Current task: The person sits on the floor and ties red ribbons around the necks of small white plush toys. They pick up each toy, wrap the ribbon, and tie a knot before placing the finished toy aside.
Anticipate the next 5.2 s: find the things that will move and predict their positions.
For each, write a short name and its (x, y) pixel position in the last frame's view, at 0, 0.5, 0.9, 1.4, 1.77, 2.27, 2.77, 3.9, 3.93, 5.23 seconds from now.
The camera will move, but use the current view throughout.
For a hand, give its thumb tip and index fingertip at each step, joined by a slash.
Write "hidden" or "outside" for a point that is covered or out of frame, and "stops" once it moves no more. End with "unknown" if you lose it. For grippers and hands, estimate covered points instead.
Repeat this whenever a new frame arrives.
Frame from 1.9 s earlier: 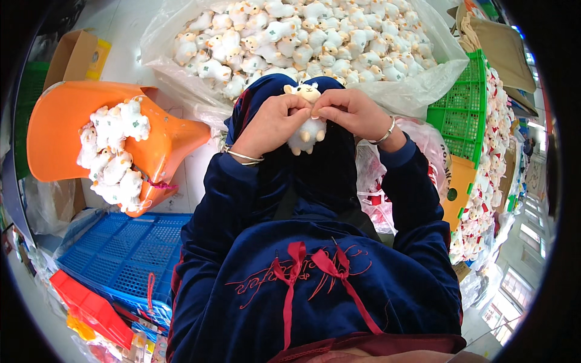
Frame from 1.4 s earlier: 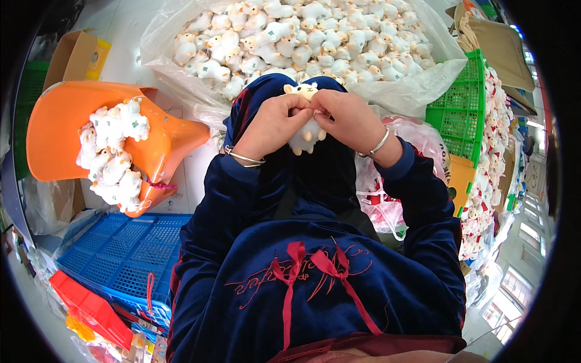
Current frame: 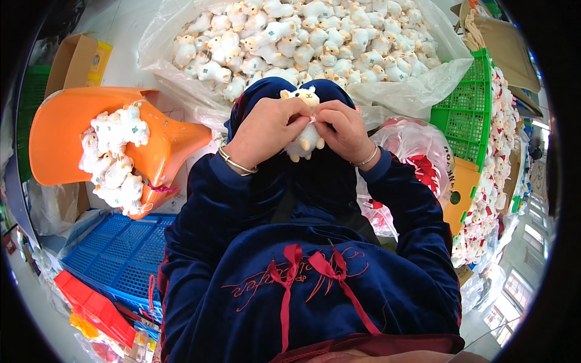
left hand: (306, 119)/(305, 116) (305, 121)/(307, 117) (301, 121)/(297, 116) (282, 95)/(292, 120) (297, 123)/(288, 125) (291, 124)/(293, 132) (294, 129)/(287, 123) (312, 131)/(299, 132) (312, 131)/(300, 132) (303, 124)/(291, 133)
right hand: (315, 124)/(317, 117) (314, 125)/(316, 118) (320, 124)/(321, 117) (349, 103)/(337, 97) (328, 120)/(326, 115) (319, 127)/(318, 122) (319, 132)/(320, 119) (321, 134)/(319, 127) (321, 131)/(319, 127) (316, 121)/(313, 129)

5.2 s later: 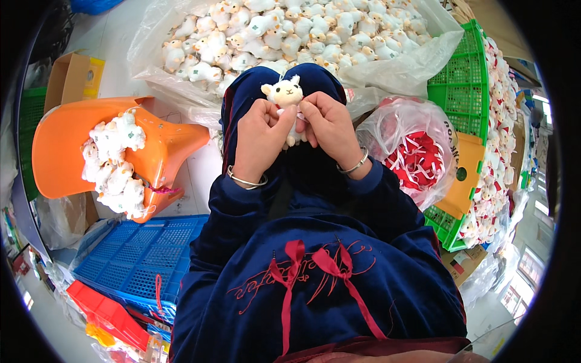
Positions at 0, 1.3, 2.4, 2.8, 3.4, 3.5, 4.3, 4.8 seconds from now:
left hand: (290, 109)/(280, 120) (293, 111)/(281, 107) (285, 110)/(286, 120) (280, 118)/(282, 128) (288, 121)/(284, 130) (288, 124)/(284, 131) (288, 118)/(285, 120) (284, 123)/(283, 130)
right hand: (303, 105)/(301, 114) (303, 122)/(307, 117) (301, 113)/(305, 113) (303, 112)/(305, 116) stops

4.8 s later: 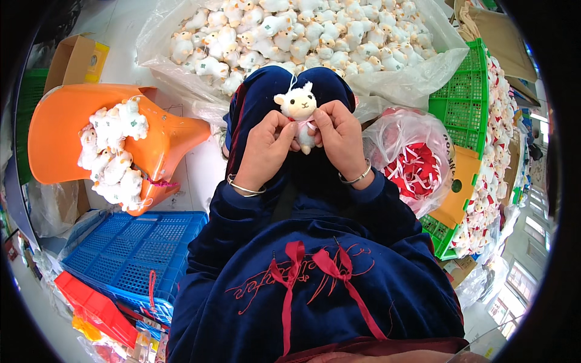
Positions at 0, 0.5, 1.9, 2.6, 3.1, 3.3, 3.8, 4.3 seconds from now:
white plush lamb: hidden hidden (115, 190) (106, 174) (94, 165) (69, 175) (282, 264) (286, 208)
white plush lamb: hidden hidden (125, 195) (121, 161) (114, 175) (93, 191) (304, 168) (317, 169)
red ribbon with pink ties: hidden hidden hidden (446, 107) (424, 106) (422, 107) (401, 91) (345, 110)
left hand: (295, 124)/(292, 130) (292, 122)/(287, 123) (151, 126)/(153, 125) (135, 166)/(120, 149) (100, 157)/(97, 149) (75, 162)/(74, 149) (306, 252)/(323, 226) (338, 132)/(339, 110)
right hand: (316, 111)/(314, 117) (304, 117)/(307, 119) (428, 155)/(430, 155) (480, 112)/(472, 106) (467, 105)/(455, 101) (460, 104)/(448, 101) (478, 94)/(448, 88) (425, 78)/(387, 94)

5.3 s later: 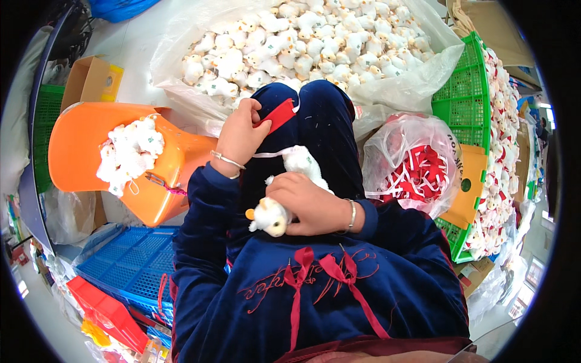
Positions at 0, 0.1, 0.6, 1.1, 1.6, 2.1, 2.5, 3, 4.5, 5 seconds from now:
white plush lamb: (277, 209) (284, 200) (316, 174) (328, 170) (318, 184) (332, 171) (313, 152) (292, 118) (302, 116) (302, 115)
red ribbon with pink ties: (277, 116) (276, 117) (277, 117) (270, 128) (298, 113) (321, 145) (286, 159) (314, 125) (306, 113) (308, 107)
left hand: (266, 121)/(261, 108) (264, 122)/(258, 111) (266, 115)/(261, 109) (276, 113)/(278, 114) (286, 124)/(280, 117) (299, 174)/(309, 163) (306, 171)/(297, 149) (290, 124)/(286, 118) (302, 118)/(291, 117) (305, 114)/(304, 108)
right hand: (285, 224)/(270, 201) (292, 221)/(277, 187) (319, 202)/(308, 165) (339, 186)/(320, 135) (333, 206)/(323, 158) (339, 199)/(338, 147) (316, 158)/(318, 122) (319, 123)/(320, 123) (317, 113)/(319, 116) (315, 113)/(313, 108)

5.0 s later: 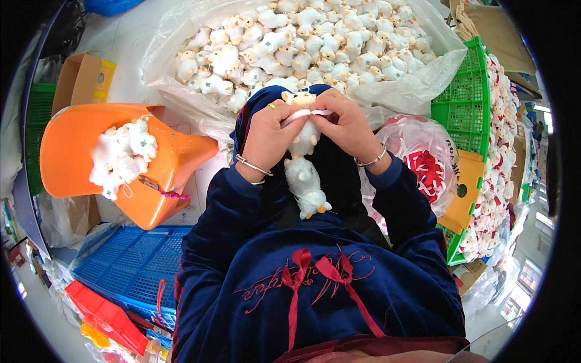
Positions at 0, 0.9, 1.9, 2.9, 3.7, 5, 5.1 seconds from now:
red ribbon with pink ties: (307, 113) (303, 105) (303, 97) (301, 103) (306, 103) (303, 109) (303, 108)
left hand: (304, 119)/(303, 113) (308, 116)/(305, 113) (304, 109)/(300, 104) (299, 104)/(299, 99) (295, 112)/(295, 104) (296, 113)/(299, 117) (300, 109)/(299, 111)
right hand: (314, 119)/(313, 114) (310, 109)/(309, 102) (312, 83)/(306, 93) (303, 103)/(304, 96) (330, 82)/(323, 75) (302, 112)/(306, 107) (306, 111)/(309, 107)

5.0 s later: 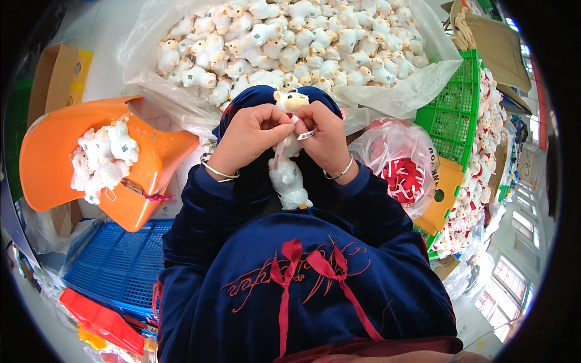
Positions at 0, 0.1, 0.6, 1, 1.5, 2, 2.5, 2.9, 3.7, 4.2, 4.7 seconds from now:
red ribbon with pink ties: (294, 120) (294, 119) (299, 114) (304, 113) stops
left hand: (287, 125)/(289, 128) (292, 121)/(291, 122) (297, 119)/(294, 118) (299, 118)/(301, 111) (299, 118)/(299, 116) (298, 121)/(299, 119) (298, 117)/(298, 118) (297, 116)/(298, 117) (299, 122)/(299, 119) (296, 121)/(297, 119) (300, 124)/(301, 122)
right hand: (293, 122)/(297, 117) (297, 121)/(300, 117) (303, 113)/(302, 117) (308, 109)/(307, 116) (314, 104)/(311, 111) (311, 111)/(317, 116) (316, 123)/(313, 130) (306, 113)/(301, 110) (307, 116)/(301, 113) (305, 120)/(298, 114) (303, 109)/(306, 106)

